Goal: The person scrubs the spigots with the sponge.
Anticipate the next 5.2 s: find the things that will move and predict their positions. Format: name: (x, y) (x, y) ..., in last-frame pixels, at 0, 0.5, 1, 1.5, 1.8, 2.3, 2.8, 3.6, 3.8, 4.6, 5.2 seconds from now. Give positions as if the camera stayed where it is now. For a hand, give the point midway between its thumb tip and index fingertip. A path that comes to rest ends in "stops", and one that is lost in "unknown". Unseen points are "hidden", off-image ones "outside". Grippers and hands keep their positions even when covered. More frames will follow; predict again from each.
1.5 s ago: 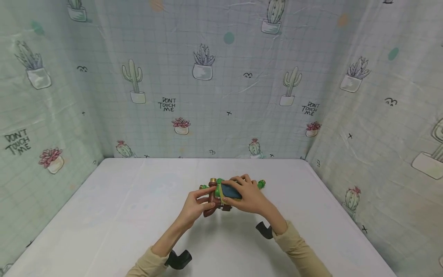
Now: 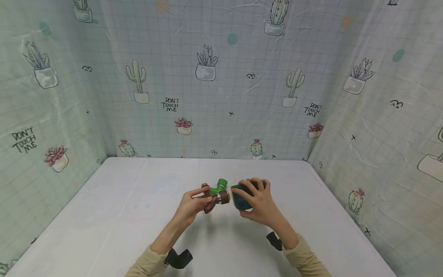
brown spigot: (213, 200) (211, 202) (213, 202) (213, 199) (216, 199) (222, 210) (218, 206) (217, 208) (218, 208) (216, 198) (215, 200)
blue and yellow sponge: (242, 197) (235, 198) (237, 189) (241, 191) (241, 190) (238, 191) (237, 190) (233, 187) (237, 185) (237, 195) (231, 192)
left hand: (209, 194) (210, 194) (211, 195) (210, 194) (214, 195) (224, 206) (219, 202) (219, 203) (219, 202) (215, 194) (215, 192)
right hand: (233, 201) (227, 204) (227, 191) (232, 191) (232, 191) (228, 193) (229, 192) (224, 188) (227, 186) (229, 196) (221, 194)

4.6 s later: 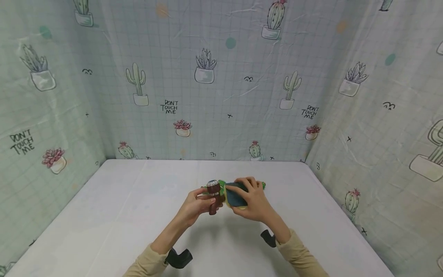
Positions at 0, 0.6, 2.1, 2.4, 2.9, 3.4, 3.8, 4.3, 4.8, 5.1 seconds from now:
brown spigot: (215, 199) (213, 200) (178, 193) stops
blue and yellow sponge: (236, 195) (230, 192) (261, 197) (264, 197) (260, 198) (261, 199) (261, 200) (260, 200) (260, 204) (260, 204)
left hand: (214, 195) (214, 193) (175, 185) (170, 186) (173, 187) (171, 186) (167, 186) (204, 180) (223, 191) (223, 194)
right hand: (227, 197) (220, 194) (253, 199) (255, 199) (253, 200) (252, 201) (252, 202) (252, 202) (250, 206) (250, 207)

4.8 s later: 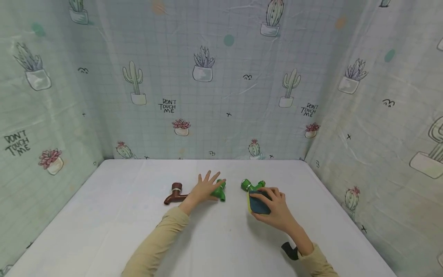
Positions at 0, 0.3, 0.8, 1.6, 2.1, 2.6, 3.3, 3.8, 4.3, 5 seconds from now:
green spigot: (219, 192) (219, 192) (220, 192) (211, 187) (221, 190) (214, 199) stops
blue and yellow sponge: (260, 203) (260, 203) (260, 203) (248, 198) (239, 193) (231, 202) (231, 200) (233, 199) (238, 193) (234, 198)
left hand: (223, 191) (222, 193) (220, 194) (210, 187) (210, 187) (211, 187) (208, 190) stops
right hand: (250, 205) (250, 206) (251, 205) (238, 200) (229, 195) (221, 207) (224, 206) (226, 204) (231, 199) (225, 205)

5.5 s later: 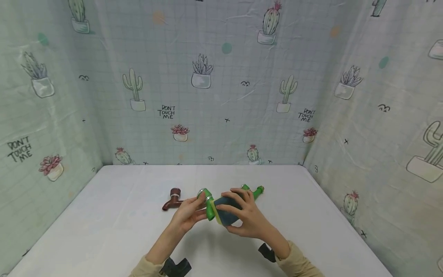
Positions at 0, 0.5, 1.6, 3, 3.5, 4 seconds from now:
blue and yellow sponge: (226, 211) (237, 200) (229, 211) (230, 201) (239, 189) (240, 188)
right hand: (219, 216) (229, 207) (223, 217) (222, 207) (230, 195) (232, 194)

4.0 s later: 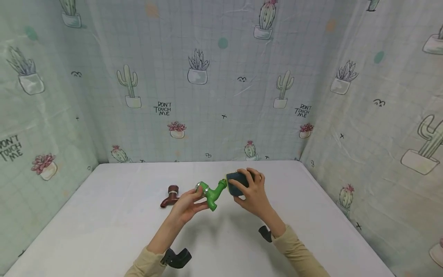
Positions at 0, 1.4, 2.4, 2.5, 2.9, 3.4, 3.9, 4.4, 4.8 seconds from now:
blue and yellow sponge: (238, 184) (226, 188) (229, 186) (230, 184) (225, 187) (235, 179) (225, 193) (225, 198) (229, 192)
right hand: (230, 190) (218, 192) (221, 189) (221, 187) (217, 190) (224, 184) (215, 201) (219, 207) (221, 201)

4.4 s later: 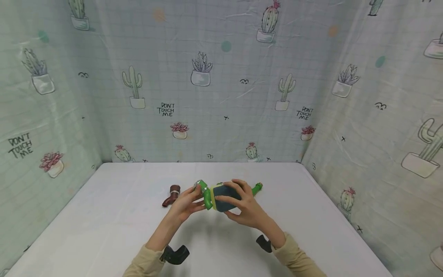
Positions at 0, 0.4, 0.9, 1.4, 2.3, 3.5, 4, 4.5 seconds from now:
green spigot: (207, 196) (209, 196) (213, 198) (215, 201) (213, 195) (215, 204) (210, 205) (214, 203)
blue and yellow sponge: (226, 198) (230, 192) (244, 187) (247, 187) (226, 213) (235, 189) (224, 206) (234, 190)
right hand: (220, 206) (222, 201) (238, 189) (240, 189) (219, 216) (225, 195) (217, 213) (227, 195)

